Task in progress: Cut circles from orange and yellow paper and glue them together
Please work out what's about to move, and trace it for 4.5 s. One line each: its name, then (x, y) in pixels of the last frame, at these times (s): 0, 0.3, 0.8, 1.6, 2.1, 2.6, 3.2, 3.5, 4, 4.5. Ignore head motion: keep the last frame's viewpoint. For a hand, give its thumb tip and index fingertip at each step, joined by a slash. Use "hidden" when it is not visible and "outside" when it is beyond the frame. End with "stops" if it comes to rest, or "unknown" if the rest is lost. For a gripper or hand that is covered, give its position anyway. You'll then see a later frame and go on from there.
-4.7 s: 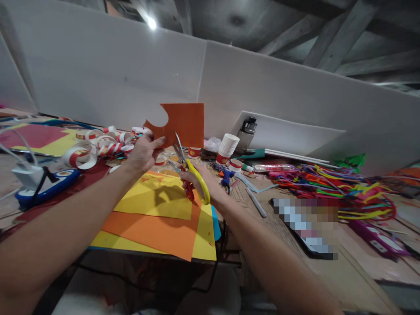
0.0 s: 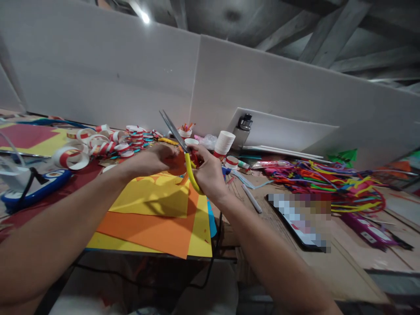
yellow and red handled scissors: (186, 155) (199, 150) (200, 150) (183, 170) (189, 167) stops
orange paper piece for circle: (178, 162) (181, 156) (181, 155) (161, 138) (177, 143) stops
left hand: (177, 166)/(174, 158) (184, 162)/(182, 154) (191, 160)/(191, 153) (155, 131)/(152, 127) (168, 140)/(165, 137) (170, 140)/(168, 139) (169, 140)/(166, 140) (169, 144)/(167, 141) stops
right hand: (187, 167)/(184, 147) (188, 158)/(192, 144) (188, 152)/(195, 142) (169, 168)/(174, 176) (173, 164)/(182, 174) unknown

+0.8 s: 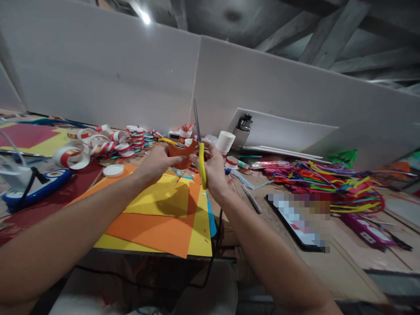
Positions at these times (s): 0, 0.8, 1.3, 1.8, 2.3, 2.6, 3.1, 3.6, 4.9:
yellow and red handled scissors: (201, 151) (184, 170) (189, 167) (189, 166) (189, 164) (189, 166) (189, 166) (189, 165) hidden
orange paper piece for circle: (182, 155) (161, 139) (177, 143) (177, 143) (177, 144) (174, 146) stops
left hand: (192, 160)/(191, 154) (155, 131)/(152, 127) (169, 140)/(165, 137) (170, 141)/(168, 140) (170, 141)/(167, 141) (169, 144)/(168, 142) (170, 146)/(169, 143) (172, 145)/(170, 142) (171, 144)/(171, 140)
right hand: (189, 153)/(196, 142) (170, 168)/(174, 176) (173, 164)/(182, 174) unknown

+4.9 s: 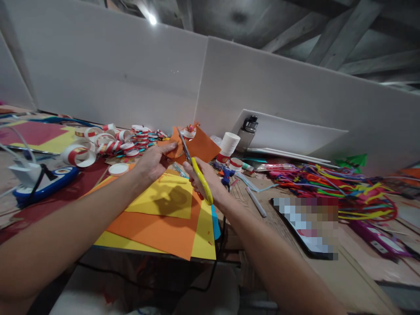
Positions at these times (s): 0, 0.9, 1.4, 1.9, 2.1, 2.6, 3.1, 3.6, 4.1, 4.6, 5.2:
yellow and red handled scissors: hidden (194, 165) (194, 165) (195, 165) (195, 165) (195, 167) (193, 168) (192, 170) (190, 172) (207, 160) (199, 161)
orange paper piece for circle: (179, 146) (177, 148) (175, 148) (173, 148) (172, 148) (168, 149) (167, 150) (166, 152) (162, 153) (162, 141) (178, 167)
left hand: (176, 144)/(176, 141) (177, 146)/(176, 142) (177, 146)/(177, 140) (175, 146)/(176, 138) (175, 145)/(177, 139) (173, 147)/(173, 141) (173, 151)/(172, 148) (169, 153)/(173, 151) (166, 159)/(170, 154) (171, 147)/(170, 144) (182, 173)/(182, 166)

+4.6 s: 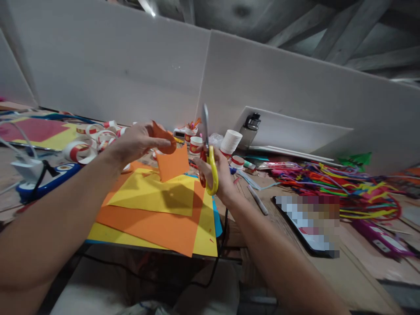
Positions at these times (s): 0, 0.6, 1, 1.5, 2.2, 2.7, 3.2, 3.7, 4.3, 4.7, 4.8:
yellow and red handled scissors: (209, 157) (201, 158) (216, 157) (196, 163) (197, 163) (197, 164) (197, 163) (197, 163) (196, 164) (196, 171) (202, 162)
orange paper piece for circle: (163, 138) (180, 164) (190, 157) (178, 140) (177, 139) (175, 140) (174, 140) (173, 142) (171, 143) (163, 135) (162, 135)
left hand: (173, 144)/(172, 141) (184, 171)/(184, 163) (199, 158)/(192, 161) (182, 141)/(178, 141) (184, 141)/(181, 138) (181, 141)/(178, 141) (180, 142)/(177, 140) (179, 143)/(178, 141) (177, 144)/(174, 142) (167, 138)/(164, 136) (168, 137)/(165, 136)
right hand: (191, 156)/(197, 152) (185, 162)/(193, 151) (197, 153)/(207, 148) (184, 163)/(187, 159) (184, 163)/(189, 168) (185, 164)/(190, 168) (184, 163)/(190, 169) (184, 164)/(191, 169) (183, 165)/(193, 172) (182, 169)/(187, 167) (188, 162)/(193, 157)

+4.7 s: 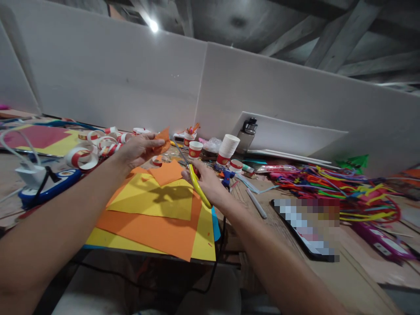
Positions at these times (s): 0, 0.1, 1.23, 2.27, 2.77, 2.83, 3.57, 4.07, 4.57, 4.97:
yellow and red handled scissors: (194, 175) (200, 166) (215, 163) (193, 171) stops
orange paper piece for circle: (162, 141) (161, 140) (192, 165) (163, 136) (176, 146) (176, 146) (176, 146) stops
left hand: (166, 143)/(163, 142) (167, 142)/(164, 142) (199, 166)/(197, 167) (167, 134)/(162, 138) (179, 145)/(174, 145) (179, 145)/(174, 146) (180, 145)/(175, 146) (180, 146)/(174, 147) (180, 146)/(174, 146) (181, 148)/(178, 146)
right hand: (180, 173)/(186, 172) (186, 166)/(192, 162) (196, 161)/(205, 158) (180, 170)/(185, 176) (183, 166)/(188, 174) (183, 166)/(188, 174) (181, 166)/(184, 170) (181, 165)/(184, 168) (183, 165)/(188, 173) (185, 165)/(189, 174)

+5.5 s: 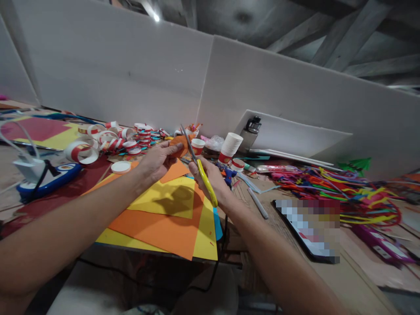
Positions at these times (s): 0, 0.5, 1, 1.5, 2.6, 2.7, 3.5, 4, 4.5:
yellow and red handled scissors: (199, 166) (200, 166) (200, 167) (200, 168) (199, 169) (199, 170) (198, 172) (195, 180) (180, 200)
orange paper piece for circle: (179, 145) (180, 147) (178, 147) (177, 147) (173, 150) (172, 150) (169, 156) (168, 144) (174, 150)
left hand: (184, 145)/(180, 143) (186, 146)/(184, 144) (185, 147)/(184, 143) (184, 149)/(182, 146) (179, 154)/(178, 153) (179, 154)/(178, 154) (175, 160)/(176, 157) (176, 143)/(168, 145) (177, 147)/(172, 147)
right hand: (188, 163)/(192, 172) (189, 164)/(189, 168) (189, 165)/(191, 171) (189, 166)/(195, 174) (187, 169)/(197, 178) (187, 170)/(196, 178) (184, 174)/(196, 181) (184, 184)/(190, 184) (183, 208)/(175, 199)

